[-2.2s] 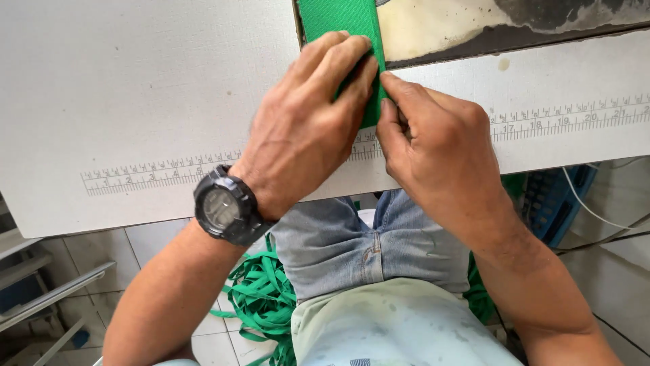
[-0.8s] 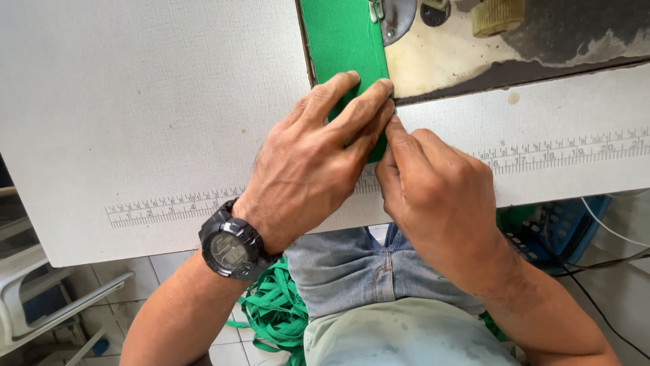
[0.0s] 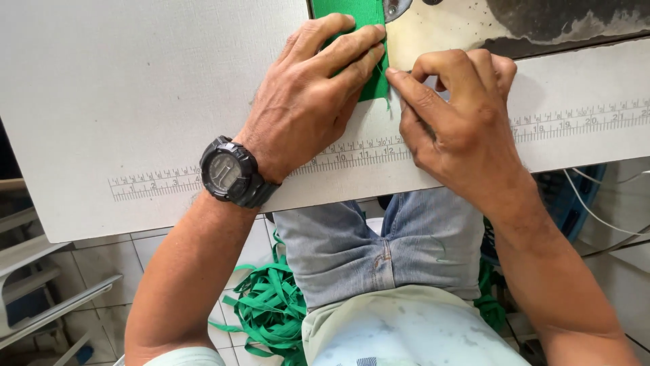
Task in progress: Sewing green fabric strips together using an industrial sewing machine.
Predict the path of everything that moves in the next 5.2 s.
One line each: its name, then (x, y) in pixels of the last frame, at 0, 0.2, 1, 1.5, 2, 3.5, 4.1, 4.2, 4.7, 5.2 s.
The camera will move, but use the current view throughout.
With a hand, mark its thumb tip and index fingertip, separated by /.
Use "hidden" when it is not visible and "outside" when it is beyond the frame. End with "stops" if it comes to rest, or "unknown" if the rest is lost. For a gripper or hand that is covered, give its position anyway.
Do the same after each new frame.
long green fabric strip: (350, 14) (353, 14) (351, 28) (348, 9) outside (312, 214) (348, 221) (348, 221) (347, 226) (352, 229)
left hand: (368, 71)/(384, 47) (369, 71)/(386, 46) (374, 111)/(382, 81) (380, 108)/(383, 56) (361, 59)/(380, 8) (374, 240)/(359, 231) (385, 80)/(364, 42) (385, 65)/(362, 42) (375, 52)/(407, 20) (379, 52)/(388, 18)
right hand: (407, 95)/(389, 71) (404, 98)/(388, 80) (403, 98)/(397, 90) (406, 80)/(392, 64) (403, 40)/(391, 13) (399, 224)/(400, 185) (396, 163)/(423, 147) (408, 146)/(422, 146) (402, 110)/(404, 83) (405, 125)/(406, 91)

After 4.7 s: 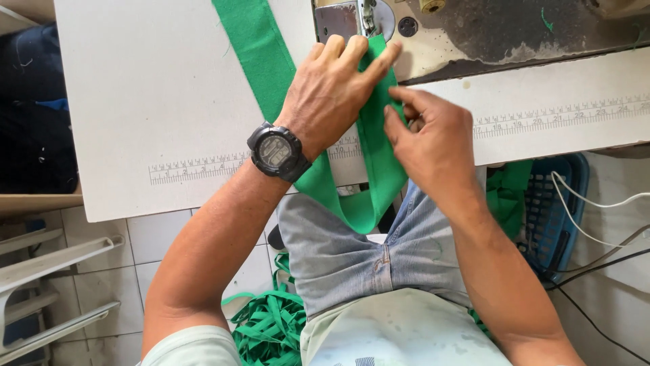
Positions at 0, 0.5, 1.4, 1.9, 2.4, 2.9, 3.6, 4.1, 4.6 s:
left hand: (366, 67)/(389, 43) (370, 68)/(376, 43) (391, 66)/(379, 49) (392, 66)/(373, 51) (379, 52)/(365, 32) (377, 51)/(367, 33) (378, 46)/(363, 31) (378, 49)/(363, 22) (373, 40)/(354, 37)
right hand: (389, 110)/(390, 89) (391, 122)/(391, 95) (392, 117)/(388, 95) (392, 118)/(386, 93) (377, 104)/(371, 79) (378, 106)/(373, 83) (378, 104)/(370, 78) (378, 107)/(371, 80) (375, 99)/(370, 69)

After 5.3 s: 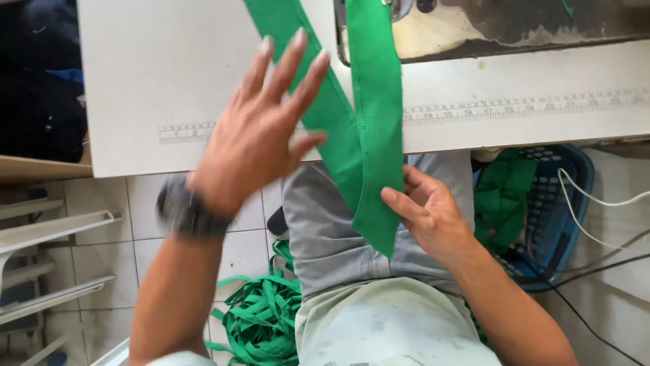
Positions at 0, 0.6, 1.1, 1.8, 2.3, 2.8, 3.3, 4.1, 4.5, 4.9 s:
long green fabric strip: (376, 198) (377, 186) (383, 185) (381, 166) (379, 142) (375, 175) (376, 171) (380, 141) (379, 162) (379, 166)
left hand: (321, 145)/(326, 56) (381, 98)/(375, 91) (384, 114)/(407, 66) (383, 113)/(398, 67) (381, 82)/(397, 32) (377, 111)/(408, 74) (371, 105)/(395, 74) (373, 75)/(398, 34) (371, 99)/(406, 68) (368, 99)/(401, 80)
right hand: (387, 193)/(378, 174) (395, 190)/(397, 183) (396, 216)/(406, 179) (397, 218)/(406, 181) (396, 188)/(401, 148) (382, 244)/(382, 204) (384, 243)/(387, 203) (392, 223)/(405, 178) (382, 240)/(405, 182) (385, 239)/(403, 194)

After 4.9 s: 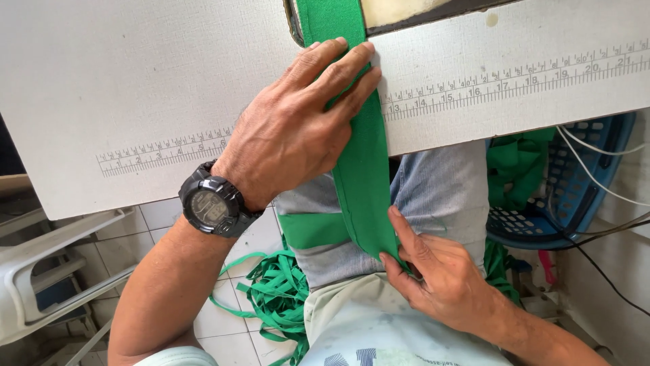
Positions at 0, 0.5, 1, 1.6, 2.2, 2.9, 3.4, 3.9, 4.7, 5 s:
long green fabric strip: (364, 183) (362, 182) (365, 185) (362, 162) (362, 162) (369, 185) (369, 183) (363, 149) (365, 139) (374, 162)
left hand: (339, 105)/(377, 74) (343, 101)/(364, 75) (358, 114)/(369, 80) (364, 101)/(367, 60) (351, 67)/(372, 18) (358, 133)/(376, 99) (360, 128)/(374, 101) (354, 88)/(367, 52) (349, 92)/(382, 46) (355, 98)/(385, 55)
right hand: (383, 256)/(397, 213) (384, 252)/(395, 211) (389, 260)/(403, 216) (389, 253)/(397, 206) (374, 235)/(393, 174) (389, 265)/(401, 220) (390, 265)/(400, 220) (390, 239)/(395, 188) (388, 201)/(381, 196) (414, 228)/(397, 223)

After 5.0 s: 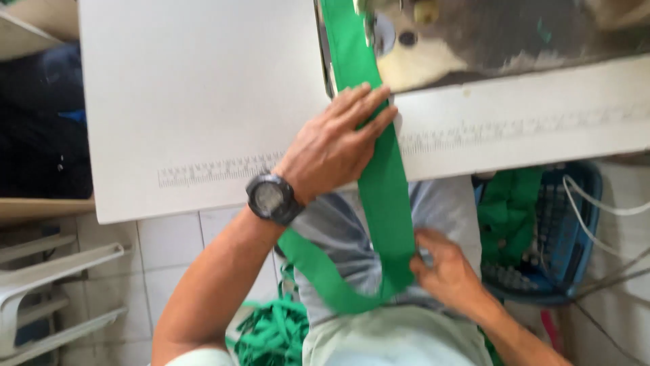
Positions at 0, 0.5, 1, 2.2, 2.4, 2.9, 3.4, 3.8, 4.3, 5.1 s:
long green fabric strip: (384, 193) (383, 198) (379, 203) (373, 169) (376, 182) (382, 211) (380, 201) (376, 174) (381, 197) (382, 200)
left hand: (372, 139)/(396, 109) (377, 134)/(387, 114) (375, 135)/(390, 112) (370, 92)/(381, 72) (357, 103)/(386, 77) (367, 155)/(391, 132) (374, 148)/(387, 130) (370, 110)/(385, 83) (371, 143)/(393, 116) (372, 150)/(390, 129)
right hand: (417, 259)/(402, 253) (388, 232)/(428, 191) (395, 269)/(410, 238) (393, 250)/(399, 217) (388, 271)/(411, 221) (403, 291)/(410, 256) (402, 295)/(406, 257) (400, 244)/(398, 212) (405, 261)/(400, 249) (410, 291)/(411, 255)

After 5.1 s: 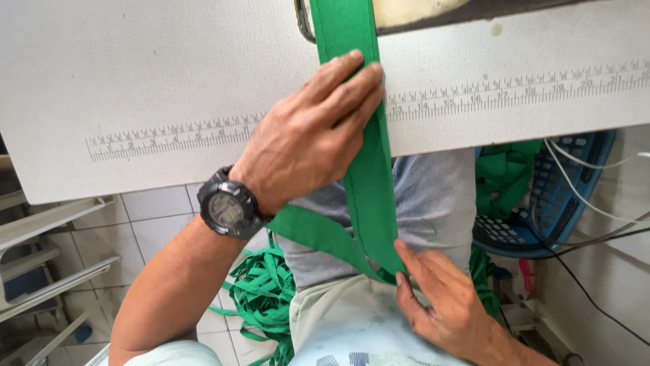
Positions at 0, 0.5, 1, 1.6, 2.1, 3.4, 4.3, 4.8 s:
long green fabric strip: (371, 178) (365, 149) (370, 159) (377, 184) (378, 177) (368, 158) (371, 161) (371, 163)
left hand: (360, 116)/(383, 88) (353, 63)/(375, 36) (358, 94)/(388, 55) (370, 125)/(387, 83) (366, 121)/(384, 83) (377, 99)/(375, 33) (379, 106)/(381, 39) (374, 109)/(381, 56)
right hand: (398, 275)/(401, 241) (394, 238)/(391, 200) (389, 205)/(393, 192) (406, 258)/(416, 221) (403, 251)/(408, 216) (394, 258)/(399, 222) (395, 255)/(404, 220) (394, 252)/(402, 219)

